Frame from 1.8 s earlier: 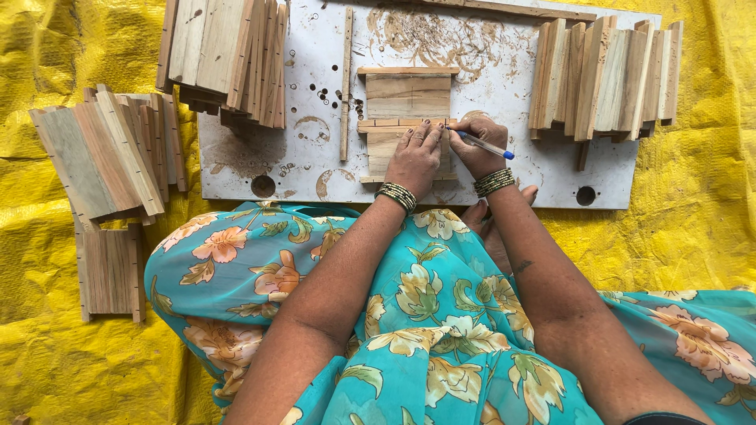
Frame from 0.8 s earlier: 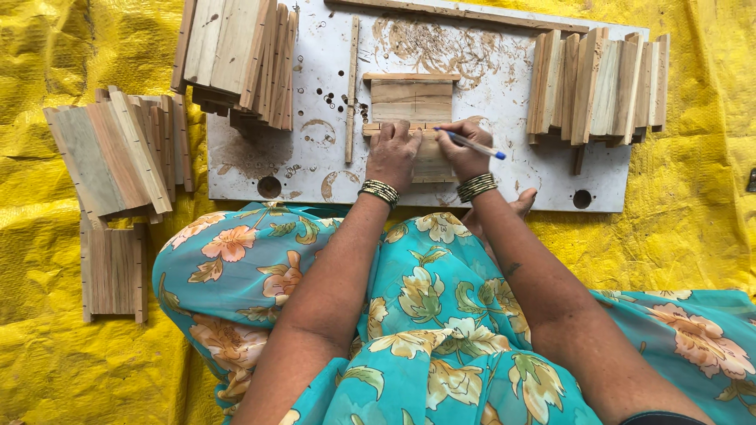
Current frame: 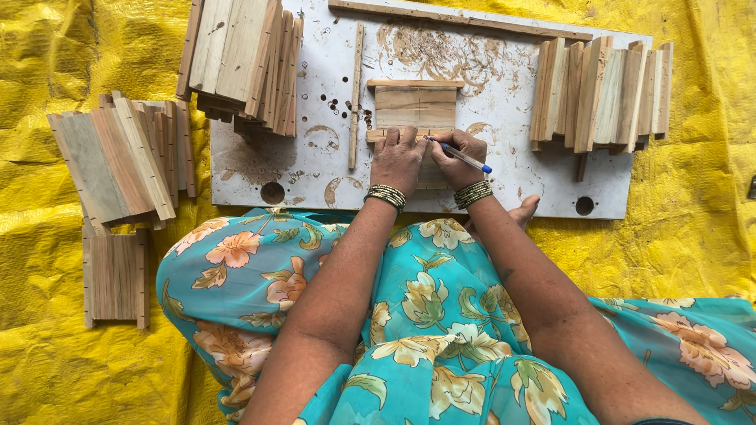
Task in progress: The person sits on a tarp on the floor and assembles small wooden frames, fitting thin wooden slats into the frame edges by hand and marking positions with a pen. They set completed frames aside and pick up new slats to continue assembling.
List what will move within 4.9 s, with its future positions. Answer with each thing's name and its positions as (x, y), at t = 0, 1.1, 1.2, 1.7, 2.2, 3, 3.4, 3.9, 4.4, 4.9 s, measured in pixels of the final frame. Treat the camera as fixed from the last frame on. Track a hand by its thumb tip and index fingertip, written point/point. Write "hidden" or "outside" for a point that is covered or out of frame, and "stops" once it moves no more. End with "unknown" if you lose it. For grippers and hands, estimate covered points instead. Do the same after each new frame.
ballpoint pen with blue cap: (461, 155) (457, 156) (457, 156) (456, 157) (469, 147) (443, 150) stops
left hand: (415, 158)/(424, 139) (410, 161)/(422, 138) (410, 161)/(422, 138) (411, 158)/(422, 137) (391, 141)/(400, 119) (396, 151)/(405, 136) stops
right hand: (435, 143)/(436, 138) (432, 143)/(435, 140) (432, 141)/(436, 138) (431, 141)/(435, 138) (438, 135)/(440, 128) (418, 138)/(419, 133) stops

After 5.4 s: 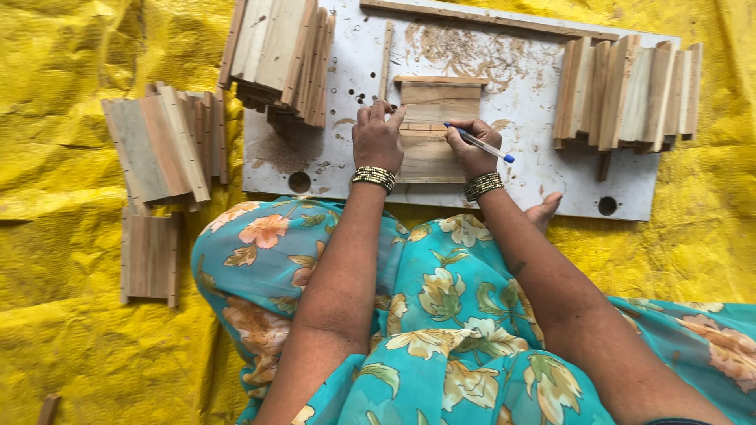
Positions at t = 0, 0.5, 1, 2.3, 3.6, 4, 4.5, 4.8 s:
ballpoint pen with blue cap: (481, 143) (450, 146) (445, 148) (443, 149) (524, 146) (493, 161) (518, 154) (583, 123)
wooden slat panel with two rails: (428, 157) (431, 158) (430, 160) (429, 159) (431, 152) (426, 151) (423, 144) (161, 160)
left hand: (395, 133)/(405, 110) (403, 139)/(407, 124) (405, 140)/(407, 131) (401, 140)/(404, 132) (388, 127)/(386, 122) (392, 126)/(390, 128) (391, 113)/(397, 131) (116, 188)/(121, 189)
right hand: (448, 130)/(450, 124) (421, 135)/(422, 132) (417, 138)/(420, 134) (415, 138)/(418, 134) (509, 116)/(494, 121) (471, 139)/(458, 142) (488, 129)/(474, 131) (539, 94)/(528, 100)

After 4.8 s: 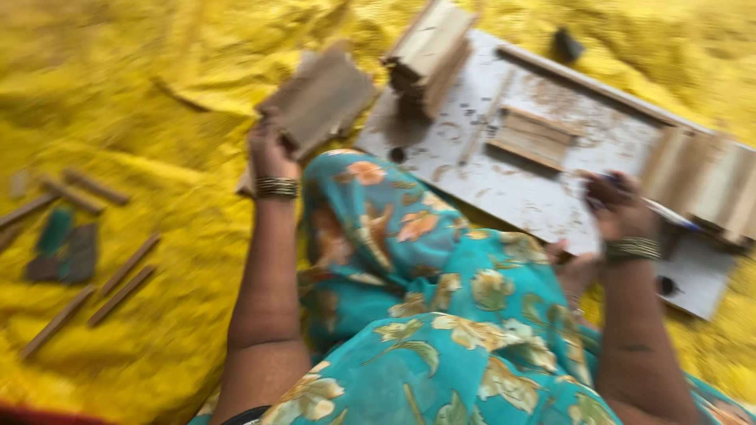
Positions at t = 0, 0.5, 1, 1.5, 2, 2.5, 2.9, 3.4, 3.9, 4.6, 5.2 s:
ballpoint pen with blue cap: (661, 211) (649, 190) (695, 212) (747, 232) outside outside (698, 240) (705, 236) (709, 235) outside outside
wooden slat panel with two rails: (317, 99) (163, 203) (258, 168) (263, 169) stops
wooden slat panel with two rails: (723, 183) (723, 183) (723, 183) (723, 183) (723, 183) (723, 183) (723, 183) (718, 184) (717, 192) outside outside
left hand: (275, 111)/(275, 115) (146, 196)/(150, 200) (219, 161)/(232, 165) (232, 170)/(234, 176) (88, 49)/(100, 45) (309, 28)/(328, 36) (417, 149)/(425, 149) (420, 152)/(428, 155) stops
right hand: (626, 173)/(613, 175) (665, 179)/(649, 175) (710, 197)/(699, 188) (744, 197)/(726, 190) outside outside (695, 207)/(702, 216) (698, 204)/(697, 207) (696, 206)/(688, 212) outside outside

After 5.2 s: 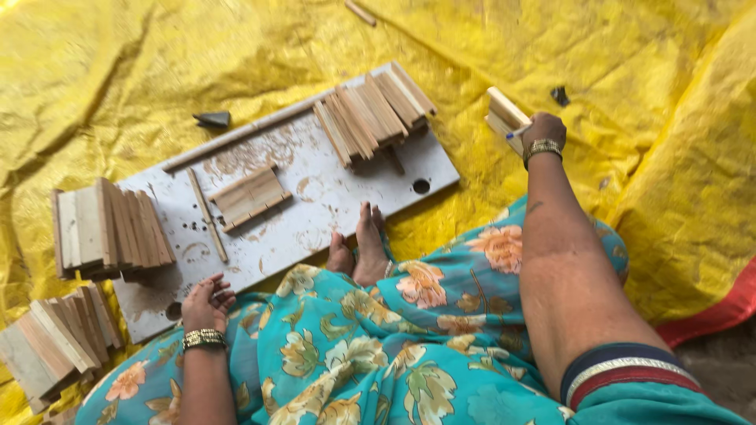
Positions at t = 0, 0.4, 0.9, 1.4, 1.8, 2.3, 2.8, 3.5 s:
ballpoint pen with blue cap: (516, 132) (518, 129) (566, 106) (553, 121) (463, 144) (333, 179) (324, 201) (331, 206)
wooden slat panel with two rails: (509, 120) (497, 125) (516, 101) (508, 137) (488, 67) (283, 229) stops
left hand: (210, 272)/(221, 266) (215, 270)/(225, 263) (228, 265)/(236, 258) (229, 263)/(238, 255) (232, 262)/(242, 256) (241, 258)/(241, 249) (285, 257)/(278, 251) (278, 258)/(275, 252)
right hand: (520, 121)/(529, 118) (510, 127)/(518, 125) (544, 101)/(553, 99) (523, 134)/(530, 140) (518, 87)/(525, 87) (299, 198)/(303, 203) (298, 201)/(302, 190) (314, 192)/(314, 188)

